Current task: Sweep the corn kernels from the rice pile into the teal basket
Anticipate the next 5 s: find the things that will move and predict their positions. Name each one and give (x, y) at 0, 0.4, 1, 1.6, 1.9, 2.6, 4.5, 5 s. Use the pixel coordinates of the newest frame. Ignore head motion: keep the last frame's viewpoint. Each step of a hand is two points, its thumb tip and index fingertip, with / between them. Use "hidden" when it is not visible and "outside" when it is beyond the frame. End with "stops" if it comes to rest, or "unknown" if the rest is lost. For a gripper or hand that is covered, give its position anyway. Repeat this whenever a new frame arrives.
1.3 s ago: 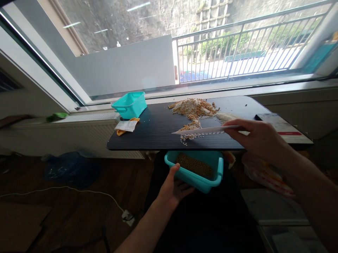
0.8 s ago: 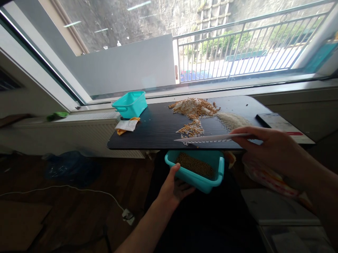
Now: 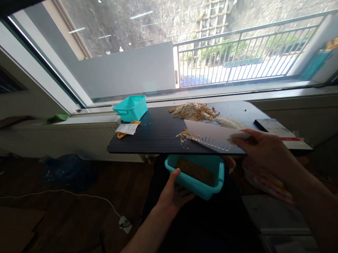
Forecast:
white slotted plastic scraper: (214, 136) (197, 134) (202, 137) (208, 131) (210, 135) (215, 140) (212, 147) (209, 146)
right hand: (231, 138)/(229, 136) (215, 135)/(213, 133) (222, 138)/(219, 135) (228, 133)/(225, 131) (231, 136)/(229, 135) (237, 142)/(234, 139) (233, 149)/(231, 147) (230, 146)/(228, 145)

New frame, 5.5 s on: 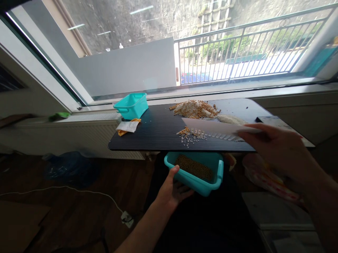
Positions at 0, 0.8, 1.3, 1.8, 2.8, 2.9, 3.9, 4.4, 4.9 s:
white slotted plastic scraper: (218, 129) (197, 124) (207, 129) (209, 134) (206, 135) (206, 136) (211, 145) (209, 137) (212, 133)
right hand: (237, 134)/(235, 130) (214, 122)/(211, 122) (224, 128)/(223, 127) (228, 133)/(226, 131) (228, 133)/(225, 133) (227, 134)/(224, 134) (234, 142)/(230, 141) (233, 136)/(229, 135) (233, 133)/(231, 132)

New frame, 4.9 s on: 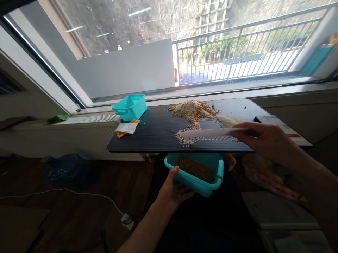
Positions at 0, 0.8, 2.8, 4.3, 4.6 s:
teal plastic basket with grains: (194, 174) (195, 174) (211, 176) (198, 175) (198, 175)
white slotted plastic scraper: (210, 134) (211, 140) (214, 127) (212, 123) (207, 121)
left hand: (176, 166)/(185, 171) (177, 165)/(185, 171) (190, 168)/(195, 173) (179, 167)/(189, 173) (179, 167)/(189, 173)
right hand: (230, 133)/(229, 131) (233, 139)/(231, 137) (233, 128)/(234, 126) (230, 122)/(231, 123) (222, 120)/(224, 122)

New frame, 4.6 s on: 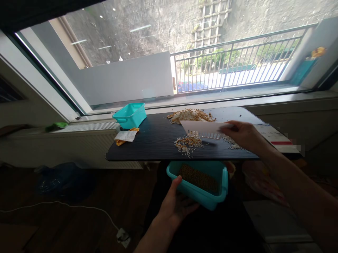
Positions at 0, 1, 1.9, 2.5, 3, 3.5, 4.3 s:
white slotted plastic scraper: (205, 129) (206, 145) (202, 140) (206, 142) (205, 146) (203, 147) (202, 150)
right hand: (219, 129)/(221, 131) (227, 145)/(226, 145) (220, 139)/(220, 140) (225, 144)/(225, 143) (225, 147)/(225, 145) (224, 147)/(223, 146) (221, 150)/(220, 149)

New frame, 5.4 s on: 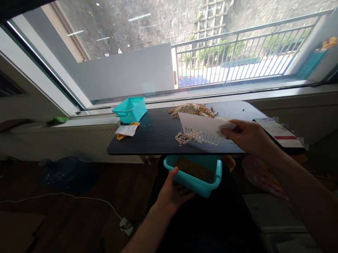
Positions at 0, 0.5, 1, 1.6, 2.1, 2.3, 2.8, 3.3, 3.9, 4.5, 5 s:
white slotted plastic scraper: (205, 129) (205, 129) (206, 133) (209, 139) (205, 141) (207, 141) (204, 142) (217, 137) (204, 134) (200, 135) (199, 137)
right hand: (221, 129)/(220, 130) (223, 129)/(224, 131) (226, 135)/(226, 134) (229, 139)/(228, 138) (227, 142)/(228, 141) (228, 142)/(227, 140) (224, 143)/(223, 142) (233, 140)/(231, 138) (222, 134)/(221, 136) (220, 132)/(217, 132) (219, 134)/(216, 133)

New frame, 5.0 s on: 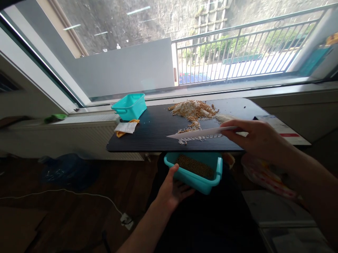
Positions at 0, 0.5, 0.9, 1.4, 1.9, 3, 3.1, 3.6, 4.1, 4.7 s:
white slotted plastic scraper: (200, 134) (210, 144) (195, 129) (199, 133) (201, 136) (197, 130) (197, 132) (197, 131) (197, 130) (199, 134)
right hand: (221, 131)/(217, 130) (233, 139)/(230, 140) (213, 125)/(212, 126) (220, 129)/(218, 130) (225, 133)/(221, 133) (215, 127)/(216, 128) (216, 128)/(216, 128) (215, 128)/(215, 129) (214, 128)/(216, 129) (217, 131)/(220, 133)

